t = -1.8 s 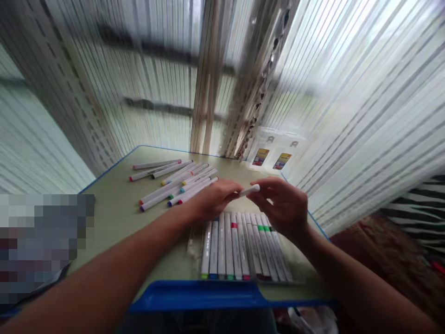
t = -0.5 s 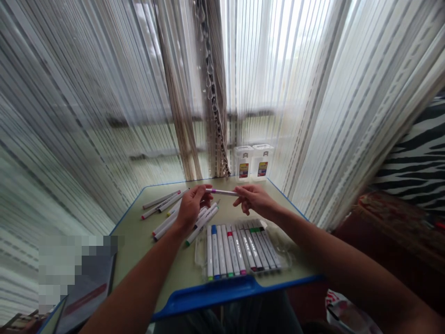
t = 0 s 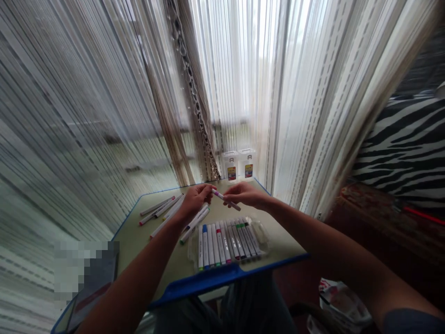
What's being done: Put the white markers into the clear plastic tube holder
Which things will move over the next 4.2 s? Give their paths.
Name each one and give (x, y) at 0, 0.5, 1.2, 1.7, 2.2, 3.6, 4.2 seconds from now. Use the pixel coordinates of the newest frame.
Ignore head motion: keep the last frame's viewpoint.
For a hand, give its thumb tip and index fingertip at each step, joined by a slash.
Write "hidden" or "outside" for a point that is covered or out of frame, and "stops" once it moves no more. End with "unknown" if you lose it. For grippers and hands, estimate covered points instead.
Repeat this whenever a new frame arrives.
white marker with purple band: (227, 200) (260, 221) (259, 227) (257, 230) (256, 229) (245, 236) (245, 236)
left hand: (216, 186)/(217, 191) (256, 228)/(254, 222) (267, 252)/(266, 248) (266, 251)/(265, 249) (264, 252)/(265, 250) (200, 222)/(204, 224) (201, 222)/(204, 225)
right hand: (223, 198)/(222, 201) (246, 208)/(242, 196) (248, 221)/(245, 214) (251, 227)/(246, 216) (253, 229)/(248, 218) (203, 240)/(202, 229) (205, 239)/(206, 228)

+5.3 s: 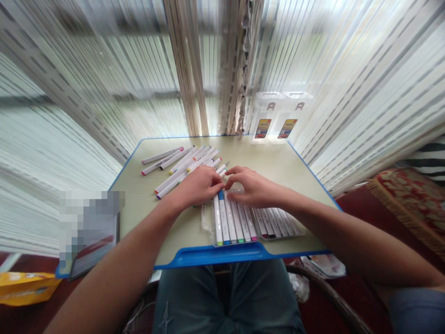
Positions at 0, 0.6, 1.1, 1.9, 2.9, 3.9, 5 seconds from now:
clear plastic marker case: (254, 219) (254, 219) (254, 219) (254, 219) (254, 219) (248, 213) (246, 212)
left hand: (224, 186)/(222, 192) (223, 187)/(220, 193) (229, 187)/(227, 193) (228, 187)/(227, 192) (233, 187)/(232, 192) (232, 186)/(230, 191) (231, 184)/(226, 190)
right hand: (230, 195)/(227, 193) (234, 195)/(231, 193) (234, 194)/(231, 193) (250, 183)/(242, 187) (249, 202)/(247, 189) (255, 192)/(249, 187) (262, 195)/(256, 185)

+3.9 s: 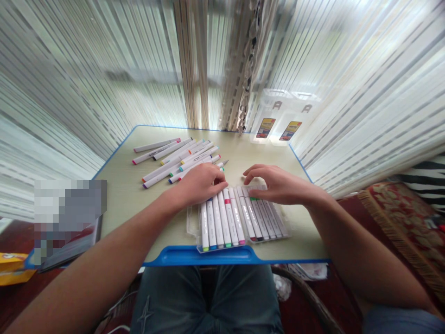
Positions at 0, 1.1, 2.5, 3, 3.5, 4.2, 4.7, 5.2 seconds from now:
left hand: (227, 185)/(224, 190) (226, 183)/(221, 188) (229, 180)/(225, 184) (229, 180)/(225, 184) (229, 181)/(225, 185) (161, 209)/(166, 199) (151, 227)/(173, 212) (145, 239)/(168, 210)
right hand: (250, 193)/(245, 188) (257, 198)/(252, 187) (262, 194)/(259, 182) (265, 203)/(258, 184) (262, 186)/(261, 178) (284, 183)/(278, 182) (289, 187)/(283, 184) (292, 195)/(285, 187)

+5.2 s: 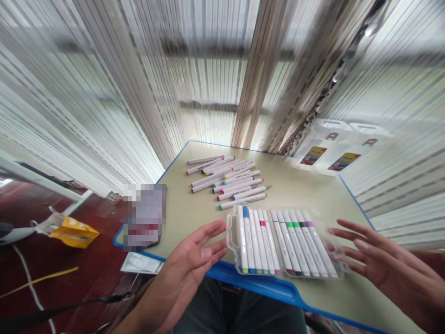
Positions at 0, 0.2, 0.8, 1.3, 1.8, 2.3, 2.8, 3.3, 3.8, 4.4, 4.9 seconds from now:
white marker with purple band: (320, 245) (320, 245) (308, 238) (290, 234) hidden hidden hidden hidden hidden hidden hidden
clear plastic marker case: (277, 242) (270, 240) (269, 236) (280, 234) (278, 230) (279, 230) (266, 226) (257, 229) (271, 248) (272, 256) (272, 258)
left hand: (210, 248)/(223, 224) (214, 257)/(221, 220) (232, 271)/(229, 219) (265, 278)/(262, 226) (282, 292)/(279, 233) (263, 258)/(263, 221) (278, 281)/(264, 224) (259, 248)/(255, 219) (255, 267)/(264, 241) (253, 245)/(263, 251) (248, 243)/(260, 250)
right hand: (355, 239)/(339, 225) (350, 241)/(335, 221) (327, 245)/(309, 223) (286, 268)/(291, 221) (279, 252)/(280, 224) (282, 249)/(281, 225) (259, 276)/(269, 220) (261, 287)/(269, 231) (319, 227)/(290, 224) (317, 240)/(295, 246) (311, 243)/(295, 241)

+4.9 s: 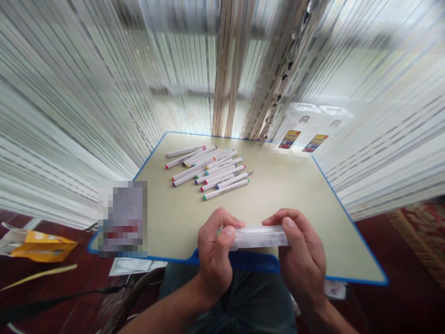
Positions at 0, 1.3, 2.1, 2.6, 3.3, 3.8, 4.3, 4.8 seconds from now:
clear plastic marker case: (255, 238) (234, 197) (270, 160) (266, 162) (266, 162) (266, 172) (263, 169) (271, 153)
left hand: (231, 228)/(243, 233) (213, 194)/(212, 186) (254, 152)/(252, 157) (246, 153)/(244, 155) (242, 152)/(243, 153) (246, 154)/(245, 167) unknown
right hand: (286, 219)/(274, 219) (253, 186)/(244, 182) (296, 161)/(282, 158) (293, 163)/(282, 154) (295, 163)/(282, 154) (295, 161)/(281, 168) (291, 163)/(277, 163) (292, 169)/(290, 144)

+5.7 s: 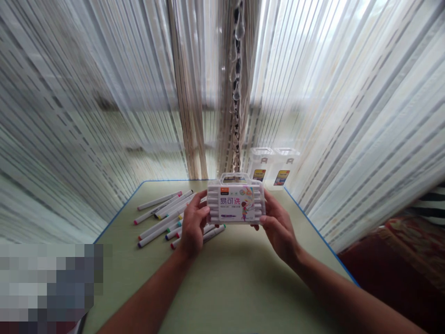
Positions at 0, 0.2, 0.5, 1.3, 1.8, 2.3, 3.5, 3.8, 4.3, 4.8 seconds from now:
clear plastic marker case: (236, 202) (235, 204) (235, 205) (234, 206) (234, 206) (234, 206) (253, 200) (248, 201) (242, 198) (243, 199)
left hand: (210, 209)/(213, 191) (211, 205)/(213, 194) (212, 205)/(213, 196) (212, 204)/(213, 194) (211, 203)/(215, 194) (210, 202)/(213, 192) (230, 214)/(233, 194) (225, 209)/(224, 187) (223, 205)/(218, 188) (227, 208)/(223, 190)
right hand: (260, 218)/(257, 186) (261, 212)/(256, 188) (261, 208)/(255, 188) (260, 208)/(252, 190) (260, 212)/(255, 192) (260, 209)/(251, 192) (273, 203)/(269, 187) (273, 207)/(267, 189) (266, 201)/(255, 193) (262, 201)/(254, 198)

